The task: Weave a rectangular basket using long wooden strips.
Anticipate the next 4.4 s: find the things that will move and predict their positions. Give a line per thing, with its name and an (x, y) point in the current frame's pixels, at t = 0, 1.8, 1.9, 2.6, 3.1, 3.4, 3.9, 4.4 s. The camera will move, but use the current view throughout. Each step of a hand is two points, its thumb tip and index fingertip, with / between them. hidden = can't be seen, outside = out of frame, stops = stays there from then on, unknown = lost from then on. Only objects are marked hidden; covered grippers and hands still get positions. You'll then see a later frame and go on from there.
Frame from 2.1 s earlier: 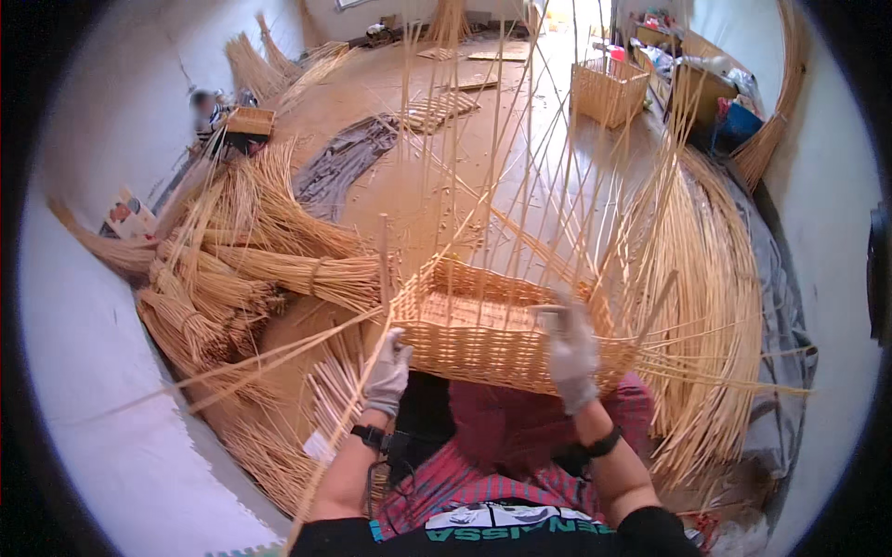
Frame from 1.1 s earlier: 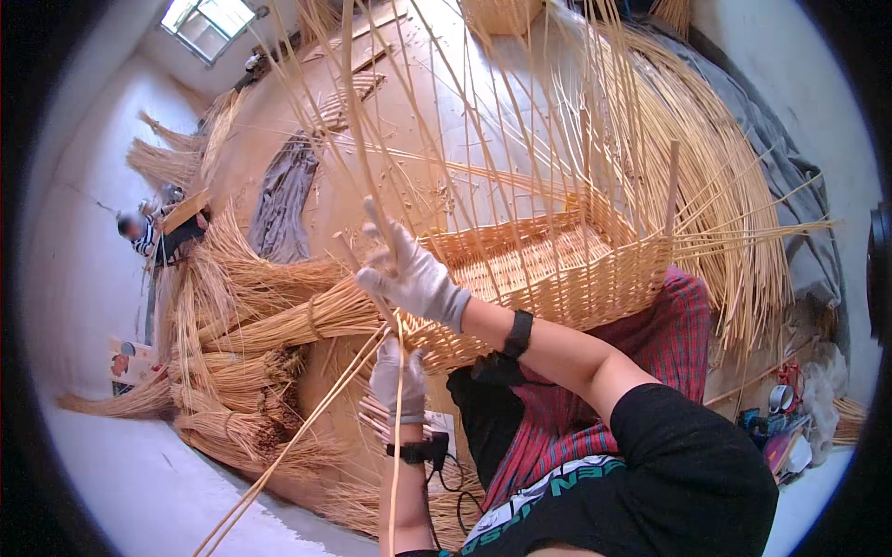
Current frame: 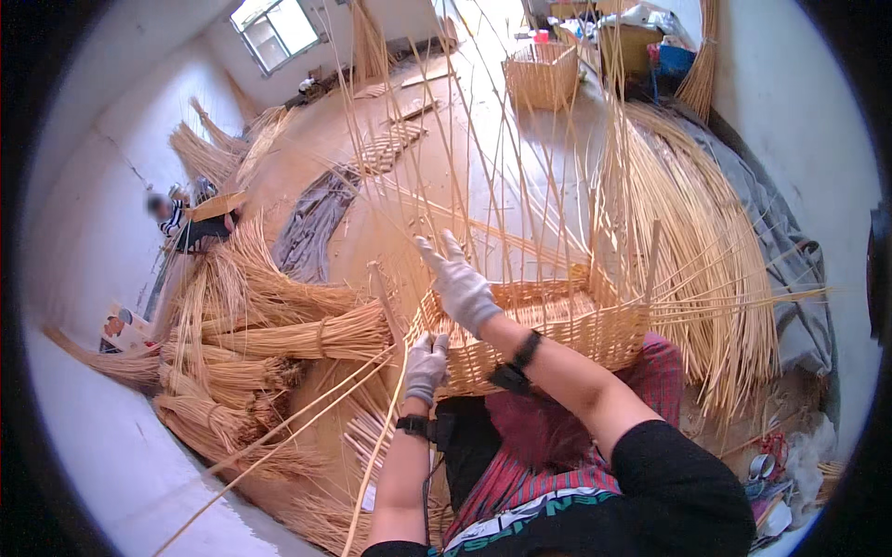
unfinished rectangular wicker basket: (530, 331) (516, 335) (515, 333) (523, 336) (522, 331) (516, 334) (513, 333) (508, 334)
long wooden weaving strip: (418, 223) (675, 296) (674, 294) (689, 296) (688, 282) hidden hidden hidden
long wooden weaving strip: (265, 432) (265, 432) (265, 432) (265, 432) (265, 432) (265, 432) (337, 450) (421, 460)
left hand: (445, 340)/(444, 347) (539, 315)/(530, 314) (542, 318)/(534, 319) (539, 292)/(520, 294) (593, 303)/(582, 307) (592, 325)/(577, 299) (394, 377)/(391, 374) (405, 365)/(417, 340)
right hand: (452, 277)/(434, 249) (596, 306)/(597, 297) (589, 297)/(590, 283) (632, 308)/(626, 308) (646, 268)/(661, 234) (630, 327)/(637, 309) (439, 423)/(426, 407) (443, 431)/(433, 427)

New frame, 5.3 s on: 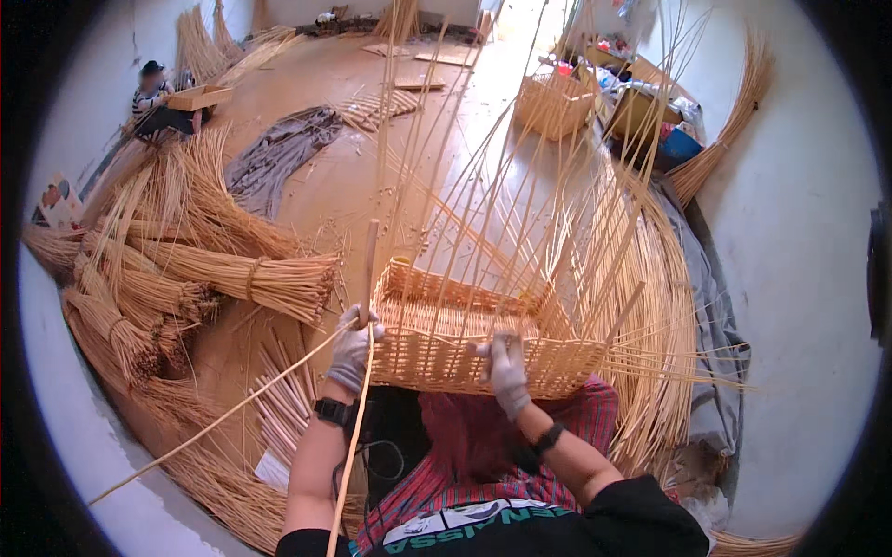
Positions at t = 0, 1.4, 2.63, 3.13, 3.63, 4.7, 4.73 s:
long wooden weaving strip: (502, 337) (539, 308) (589, 272) (648, 302) (668, 359) hidden hidden
long wooden weaving strip: (353, 446) (353, 446) (353, 446) (353, 446) (353, 446) (505, 304) (517, 304)
left hand: (381, 327)/(373, 320) (436, 317)/(423, 323) (518, 360)/(540, 328) (564, 354)/(584, 332) (561, 350)/(565, 344) (373, 329)/(365, 314) (378, 332)/(366, 314)
right hand: (496, 322)/(501, 307) (513, 302)/(526, 276) (564, 297)/(570, 271) (632, 296)/(653, 274) (611, 333)/(606, 322) (444, 320)/(435, 305) (479, 296)/(480, 286)

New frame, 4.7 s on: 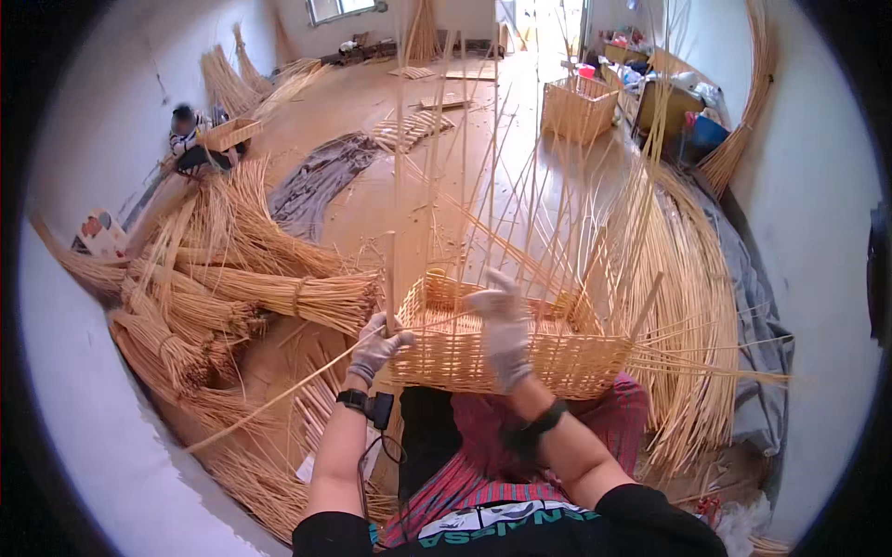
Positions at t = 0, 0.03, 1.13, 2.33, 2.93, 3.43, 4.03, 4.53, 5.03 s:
long wooden weaving strip: (495, 292) (510, 294) (491, 232) (615, 294) (677, 362) hidden hidden hidden hidden
long wooden weaving strip: (272, 404) (272, 404) (272, 404) (272, 404) (272, 404) (239, 414) (391, 218) (410, 218) (524, 338)
left hand: (405, 333)/(398, 320) (411, 336)/(399, 321) (425, 353)/(435, 320) (522, 357)/(536, 322) (575, 354)/(593, 331) (392, 345)/(360, 316) (411, 318)/(406, 307) (405, 314)/(403, 320) (406, 323)/(385, 314)
right hand: (459, 317)/(450, 303) (492, 295)/(493, 285) (454, 269)/(493, 226) (603, 293)/(621, 269) (670, 359)/(673, 348) (340, 388)/(316, 349) (423, 269)/(420, 250) (432, 262)/(431, 227) (528, 326)/(524, 322)

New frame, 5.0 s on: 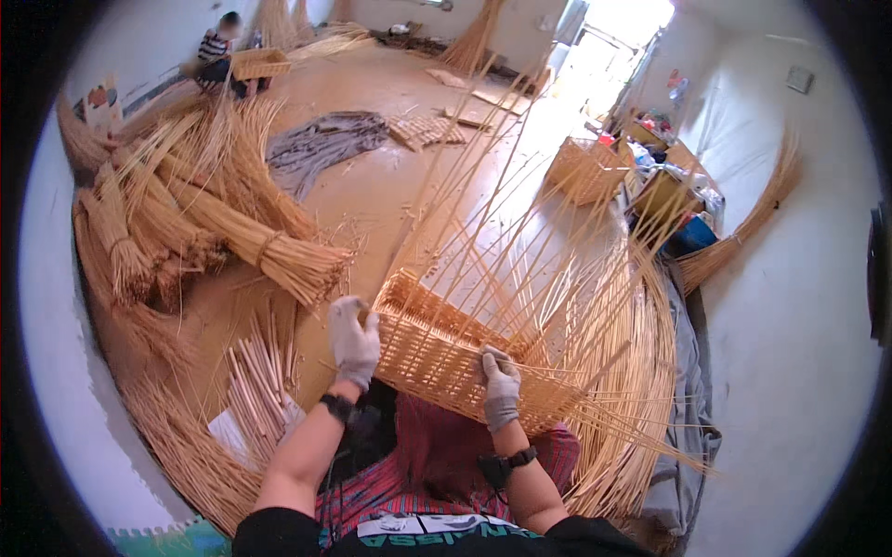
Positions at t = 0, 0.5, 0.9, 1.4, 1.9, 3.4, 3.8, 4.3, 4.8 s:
long wooden weaving strip: (502, 359) (511, 351) (526, 363) (549, 300) (608, 347) hidden hidden hidden hidden
left hand: (378, 312)/(362, 296) (436, 333)/(432, 307) (435, 326)/(427, 305) (458, 366)/(482, 342) (507, 377)/(527, 358) (493, 348)/(507, 307) (498, 351)/(517, 310) (440, 324)/(439, 296) (437, 335)/(439, 300)
right hand: (488, 352)/(485, 347) (490, 342)/(496, 331) (521, 358)/(518, 359) (532, 319)/(554, 289) (584, 350)/(601, 335) (491, 336)/(518, 306) (499, 337)/(517, 320) (442, 321)/(457, 297) (420, 431)/(409, 421)

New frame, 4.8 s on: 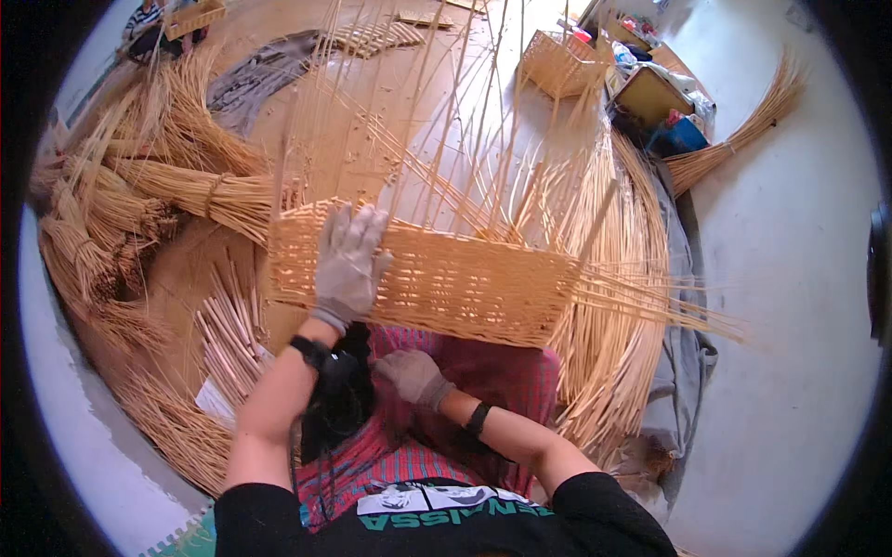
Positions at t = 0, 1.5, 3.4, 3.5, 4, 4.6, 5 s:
unfinished rectangular wicker basket: (418, 278) (421, 284) (421, 284) (421, 284) (381, 283) (467, 213) (458, 256)
blue tape measure: hidden (454, 372) (583, 268) (569, 292) (557, 430) (629, 401) (617, 212)
left hand: (387, 255)/(383, 212) (452, 365)/(453, 343) (272, 111)/(266, 100) (290, 116)/(285, 100) (526, 302)/(542, 255) (318, 121)/(332, 81) (325, 162)/(342, 162)
right hand: (393, 366)/(379, 356) (448, 343)/(443, 340) (572, 267)/(581, 268) (556, 292)/(564, 291) (555, 429)/(556, 425) (648, 388)/(634, 381) (614, 204)/(612, 213)

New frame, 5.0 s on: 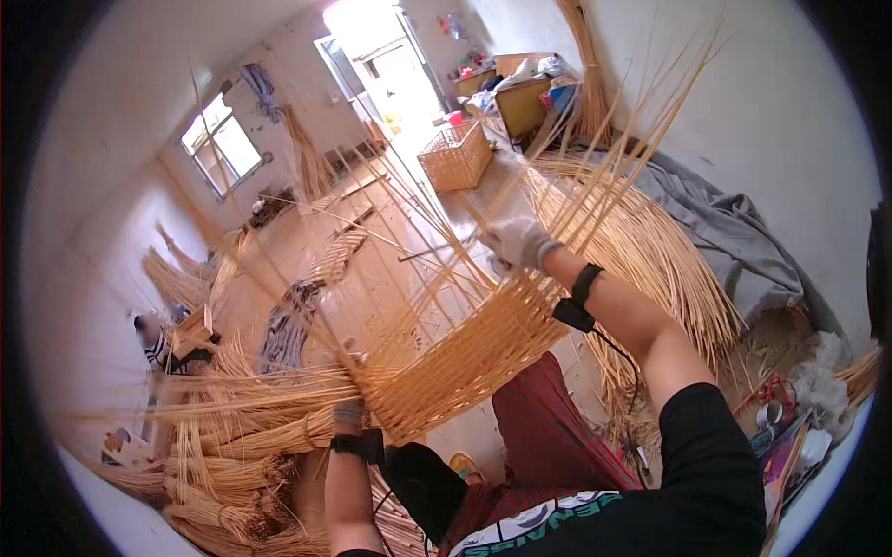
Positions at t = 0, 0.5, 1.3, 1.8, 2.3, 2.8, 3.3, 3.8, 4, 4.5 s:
unfinished rectangular wicker basket: (460, 355) (471, 369) (475, 377) (476, 367) (478, 370) (457, 378) (448, 368) (449, 391) (450, 400) (459, 407)
blue tape measure: (495, 248) (510, 280) (514, 286) (507, 279) (524, 294) (493, 299) (532, 318) (511, 369) (501, 391) (389, 361)
left hand: (344, 364)/(355, 357) (358, 358)/(370, 350) (349, 379)/(361, 377) (350, 378)/(366, 378) (361, 388)/(358, 376) (374, 419)/(376, 413) (391, 412)/(374, 416) (412, 434)/(399, 437) (413, 452)/(402, 453) (427, 477)/(426, 474)
right hand: (483, 248)/(496, 249) (497, 271)/(504, 272) (496, 276)/(510, 280) (484, 271)/(493, 270) (513, 289)/(512, 281) (481, 292)/(492, 298) (536, 297)/(525, 311) (500, 356)/(497, 370) (484, 388)/(481, 390) (378, 363)/(397, 360)

